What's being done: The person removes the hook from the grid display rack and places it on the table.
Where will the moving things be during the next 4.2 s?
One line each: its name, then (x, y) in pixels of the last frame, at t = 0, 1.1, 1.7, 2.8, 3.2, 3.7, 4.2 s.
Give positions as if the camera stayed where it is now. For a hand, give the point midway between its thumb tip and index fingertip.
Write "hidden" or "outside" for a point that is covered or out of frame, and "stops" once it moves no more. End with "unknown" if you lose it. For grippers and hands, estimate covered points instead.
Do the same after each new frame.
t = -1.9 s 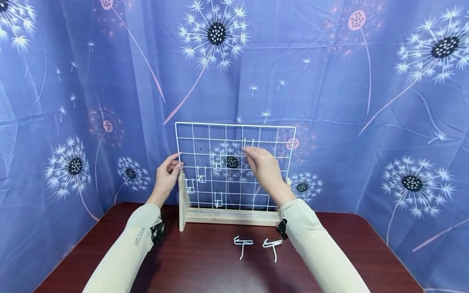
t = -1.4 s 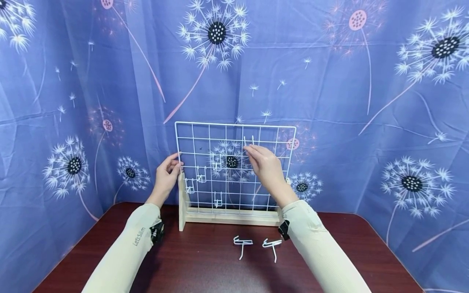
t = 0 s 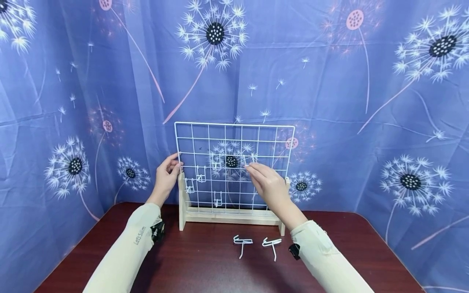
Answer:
white metal display hook: (250, 163) (237, 184) (234, 192) (224, 209) (221, 213) (219, 218) (216, 224)
right hand: (250, 172) (239, 194) (237, 202) (228, 218) (225, 223) (222, 228) (219, 232)

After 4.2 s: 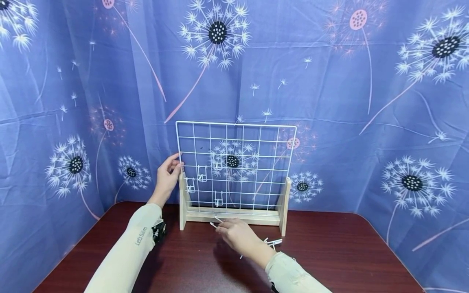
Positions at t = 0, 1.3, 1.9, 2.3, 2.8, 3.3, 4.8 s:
white metal display hook: (217, 224) (214, 235) (213, 237) stops
right hand: (220, 232) (218, 244) (216, 248) (217, 251) (217, 254) (213, 250) (214, 215)

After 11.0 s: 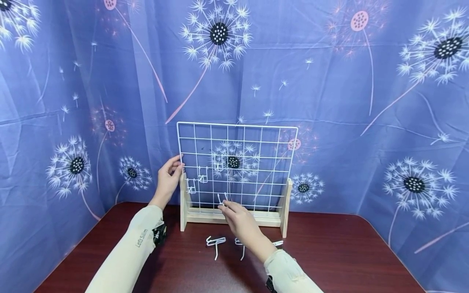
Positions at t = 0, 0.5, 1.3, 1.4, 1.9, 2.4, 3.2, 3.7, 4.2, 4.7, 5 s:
white metal display hook: (223, 201) (218, 203) (208, 206) (207, 207) (203, 211) (199, 213) (195, 220) (193, 224) (192, 229) (191, 234) (190, 238)
right hand: (223, 210) (218, 211) (208, 215) (208, 215) (204, 219) (200, 224) (197, 230) (194, 235) (193, 240) (193, 246) (191, 249)

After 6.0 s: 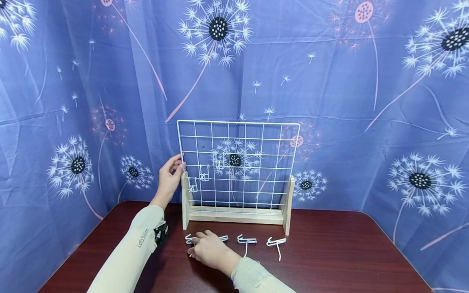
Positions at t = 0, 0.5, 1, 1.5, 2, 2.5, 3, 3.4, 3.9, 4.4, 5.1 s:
right hand: (193, 253) (193, 254) (193, 253) (193, 249) (200, 228) (215, 190) (221, 170) (219, 166) (217, 166) stops

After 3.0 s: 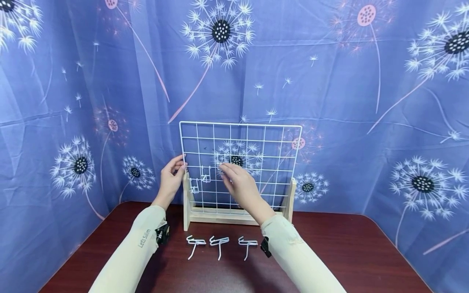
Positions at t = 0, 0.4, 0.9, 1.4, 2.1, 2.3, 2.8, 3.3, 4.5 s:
white metal display hook: (221, 164) (221, 164) (221, 164) (221, 161) (221, 157) (221, 156) (218, 158) (224, 161) (252, 185)
right hand: (223, 171) (221, 168) (219, 167) (219, 167) (218, 164) (219, 163) (218, 165) (224, 169) (253, 195)

